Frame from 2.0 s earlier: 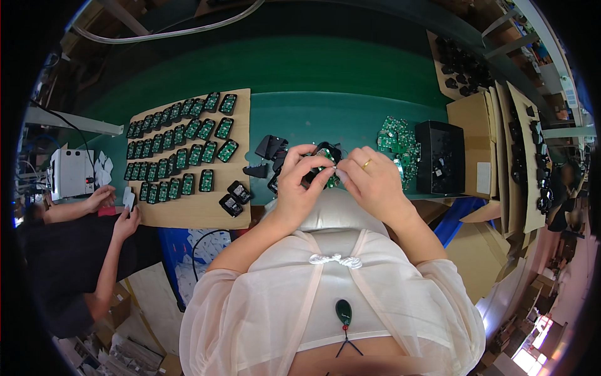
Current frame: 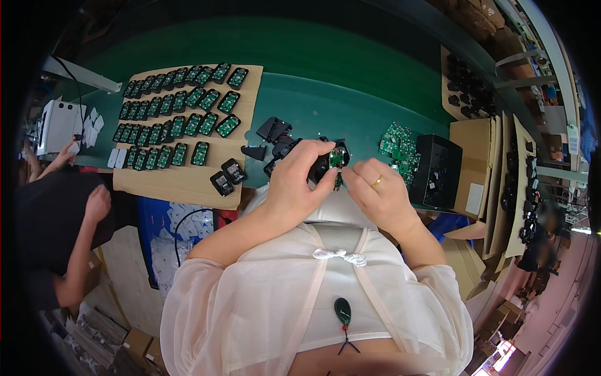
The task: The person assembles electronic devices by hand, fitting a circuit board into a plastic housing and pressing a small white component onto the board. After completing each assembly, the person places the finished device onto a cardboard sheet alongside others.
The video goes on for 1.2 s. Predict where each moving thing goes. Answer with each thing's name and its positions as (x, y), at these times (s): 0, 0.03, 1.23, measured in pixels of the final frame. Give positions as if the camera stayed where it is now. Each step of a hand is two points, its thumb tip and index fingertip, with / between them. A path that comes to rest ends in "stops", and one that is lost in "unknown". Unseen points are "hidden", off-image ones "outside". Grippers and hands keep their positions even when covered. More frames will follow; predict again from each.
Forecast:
left hand: (330, 168)/(330, 145) (328, 167)/(330, 143) (327, 163)/(323, 132)
right hand: (353, 186)/(349, 171) (352, 186)/(348, 172) (354, 158)/(358, 139)

